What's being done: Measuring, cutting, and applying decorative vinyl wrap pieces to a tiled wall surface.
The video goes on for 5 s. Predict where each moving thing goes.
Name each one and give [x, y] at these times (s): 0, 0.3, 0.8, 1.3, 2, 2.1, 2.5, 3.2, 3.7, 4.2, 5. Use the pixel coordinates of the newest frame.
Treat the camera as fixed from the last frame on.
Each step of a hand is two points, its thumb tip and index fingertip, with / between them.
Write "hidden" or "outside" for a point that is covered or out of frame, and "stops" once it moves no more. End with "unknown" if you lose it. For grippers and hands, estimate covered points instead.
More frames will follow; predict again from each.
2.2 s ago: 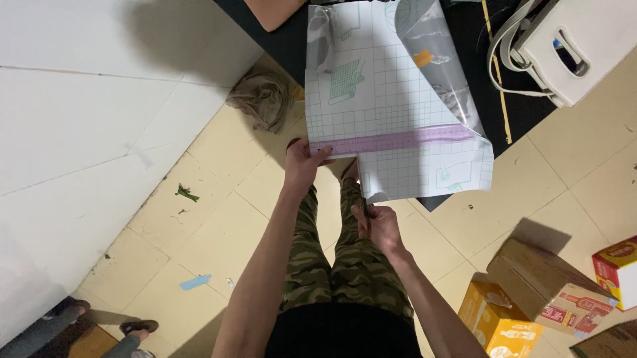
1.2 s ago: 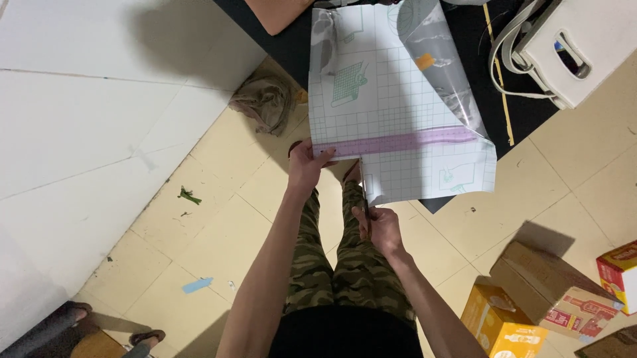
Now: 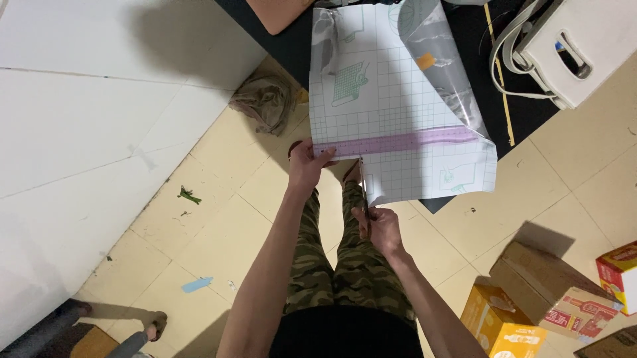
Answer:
grey marble vinyl sheet with grid backing: [393, 102] [394, 102] [393, 103] [397, 117] [389, 118] [387, 121] [380, 121] [380, 123] [375, 125] [348, 125] [379, 121]
purple transparent ruler: [395, 142] [396, 141] [395, 141] [395, 148] [385, 157] [383, 159] [377, 159] [375, 169] [443, 156] [461, 116] [463, 133]
scissors with black and orange handles: [366, 206] [366, 205] [366, 205] [366, 246] [379, 179] [380, 182] [376, 175] [379, 187] [462, 188] [468, 126] [378, 226]
left hand: [334, 147]/[328, 137] [333, 147]/[329, 138] [333, 147]/[329, 138] [335, 155]/[332, 147] [329, 161]/[323, 152] [327, 162]/[320, 153] [318, 159]/[314, 151] [302, 147]/[306, 138] [326, 164]/[313, 142] [328, 170]/[313, 152] [343, 161]/[332, 158]
right hand: [350, 206]/[358, 227] [349, 208]/[359, 229] [349, 208]/[364, 230] [358, 250]/[376, 271] [388, 184]/[389, 159] [386, 175]/[386, 156] [381, 172]/[381, 159] [379, 179]/[381, 175] [430, 189]/[440, 190] [469, 147]/[475, 143] [360, 214]/[365, 242]

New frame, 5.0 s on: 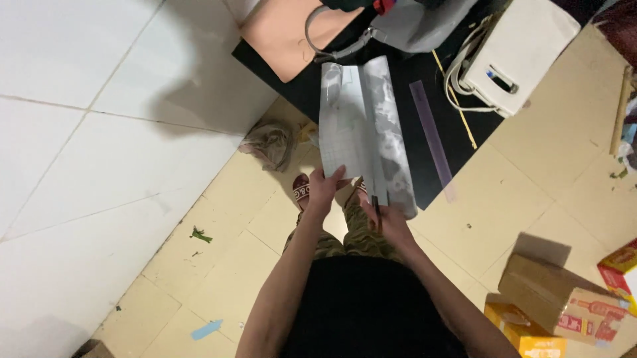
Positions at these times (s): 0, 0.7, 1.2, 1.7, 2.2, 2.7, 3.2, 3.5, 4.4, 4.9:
grey marble vinyl sheet with grid backing: [367, 132] [359, 136] [351, 135] [346, 129] [342, 128] [346, 133] [341, 136] [343, 137] [348, 132] [347, 132]
scissors with black and orange handles: [376, 206] [364, 223] [356, 217] [355, 208] [389, 212] [354, 188] [358, 213] [355, 211] [353, 200] [353, 200]
left hand: [344, 164]/[335, 166] [340, 175]/[320, 162] [340, 180]/[319, 168] [339, 177]/[319, 167] [328, 164]/[309, 159] [336, 168]/[312, 162] [333, 167]/[309, 159] [331, 167]/[309, 160] [341, 169]/[316, 162] [340, 168]/[315, 162]
right hand: [361, 197]/[368, 222] [352, 219]/[357, 246] [347, 216]/[352, 240] [343, 217]/[349, 234] [378, 215]/[381, 235] [344, 187]/[349, 179] [351, 221]/[360, 239] [344, 217]/[356, 241] [343, 202]/[356, 230] [344, 205]/[359, 229]

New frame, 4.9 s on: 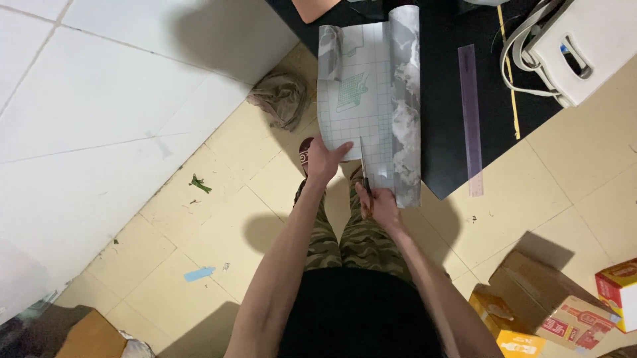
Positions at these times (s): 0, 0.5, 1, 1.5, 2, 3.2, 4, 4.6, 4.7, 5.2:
grey marble vinyl sheet with grid backing: [373, 99] [369, 103] [370, 103] [370, 104] [369, 104] [365, 109] stops
scissors with black and orange handles: [365, 180] [365, 178] [364, 178] [364, 175] [364, 173] [360, 169] [360, 168] [363, 166] stops
left hand: [357, 141]/[330, 130] [354, 140]/[328, 127] [351, 140]/[328, 127] [352, 141]/[333, 131] [353, 141]/[332, 132] [349, 145]/[329, 136] [347, 137]/[332, 132] [344, 119]/[323, 111] [345, 118]/[327, 113] [348, 117]/[328, 111]
right hand: [354, 184]/[366, 213] [385, 191]/[368, 197] [392, 196]/[374, 213] [355, 178]/[358, 204] [356, 177]/[363, 201] [351, 171]/[358, 196] [359, 170]/[364, 191] [364, 176]/[357, 197] [358, 169]/[366, 195] [355, 165]/[365, 195]

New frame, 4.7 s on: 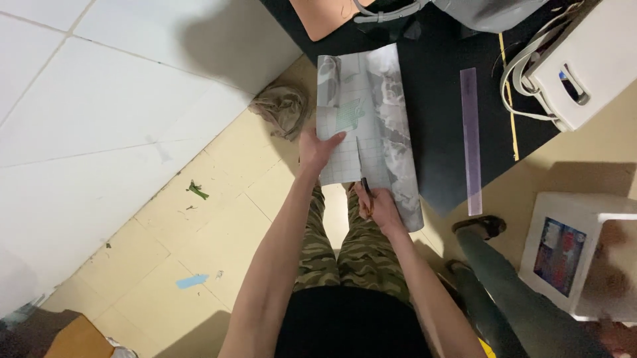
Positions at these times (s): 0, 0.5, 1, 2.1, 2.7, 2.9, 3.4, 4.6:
grey marble vinyl sheet with grid backing: [368, 127] [369, 128] [368, 126] [370, 127] [369, 133] [368, 137] [362, 131] [375, 111]
scissors with black and orange handles: [364, 181] [365, 180] [365, 179] [367, 178] [367, 182] [366, 187] [386, 220] [369, 188]
left hand: [348, 133]/[329, 127] [351, 133]/[331, 125] [350, 140]/[330, 129] [351, 143]/[331, 129] [350, 146]/[326, 133] [349, 150]/[330, 135] [342, 132]/[322, 131] [358, 151]/[332, 147]
right hand: [359, 184]/[366, 210] [356, 180]/[365, 210] [353, 183]/[368, 209] [357, 182]/[367, 210] [356, 187]/[367, 212] [355, 188]/[367, 213] [377, 223]/[384, 253] [359, 190]/[362, 222]

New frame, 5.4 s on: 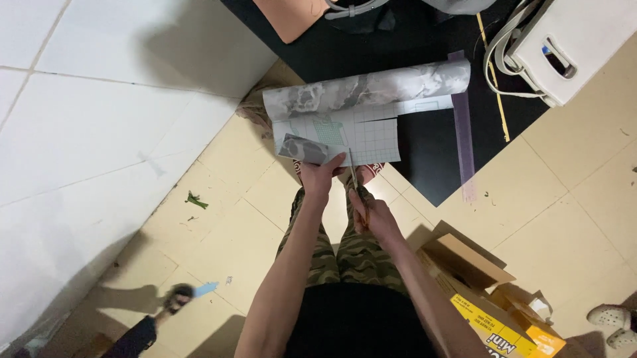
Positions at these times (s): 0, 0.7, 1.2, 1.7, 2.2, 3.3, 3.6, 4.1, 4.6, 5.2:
scissors with black and orange handles: [358, 191] [357, 194] [358, 194] [355, 193] [353, 189] [349, 182] [350, 179] [351, 177] [355, 172] [355, 171]
right hand: [345, 190]/[352, 225] [344, 194]/[353, 229] [349, 194]/[354, 225] [344, 197]/[354, 223] [343, 192]/[349, 219] [338, 188]/[347, 214] [341, 183]/[348, 213] [341, 181]/[349, 209] [346, 173]/[349, 201] [346, 174]/[350, 201]

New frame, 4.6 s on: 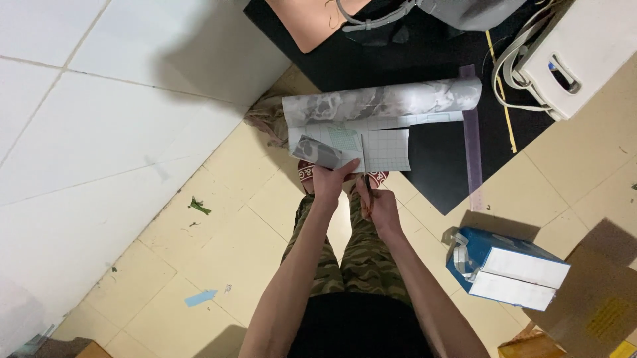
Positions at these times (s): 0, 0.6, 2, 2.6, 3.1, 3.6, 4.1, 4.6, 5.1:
grey marble vinyl sheet with grid backing: [372, 119] [373, 119] [373, 115] [371, 113] [375, 110] stops
scissors with black and orange handles: [366, 178] [367, 177] [361, 194] [425, 139] [410, 136] [404, 140] [386, 148] [367, 151] [414, 178]
left hand: [358, 158]/[335, 158] [359, 159]/[338, 157] [359, 155]/[338, 155] [350, 145]/[329, 149] [352, 139]/[344, 132] [357, 120]/[356, 117] [362, 126]/[343, 127] [357, 125]/[343, 127] [357, 132]/[343, 132]
right hand: [358, 179]/[359, 207] [358, 179]/[361, 207] [359, 193]/[350, 218] [397, 150]/[420, 137] [395, 149]/[403, 157] [389, 146]/[399, 156] [386, 159]/[392, 153] [374, 164]/[381, 152] [408, 188]/[415, 179]

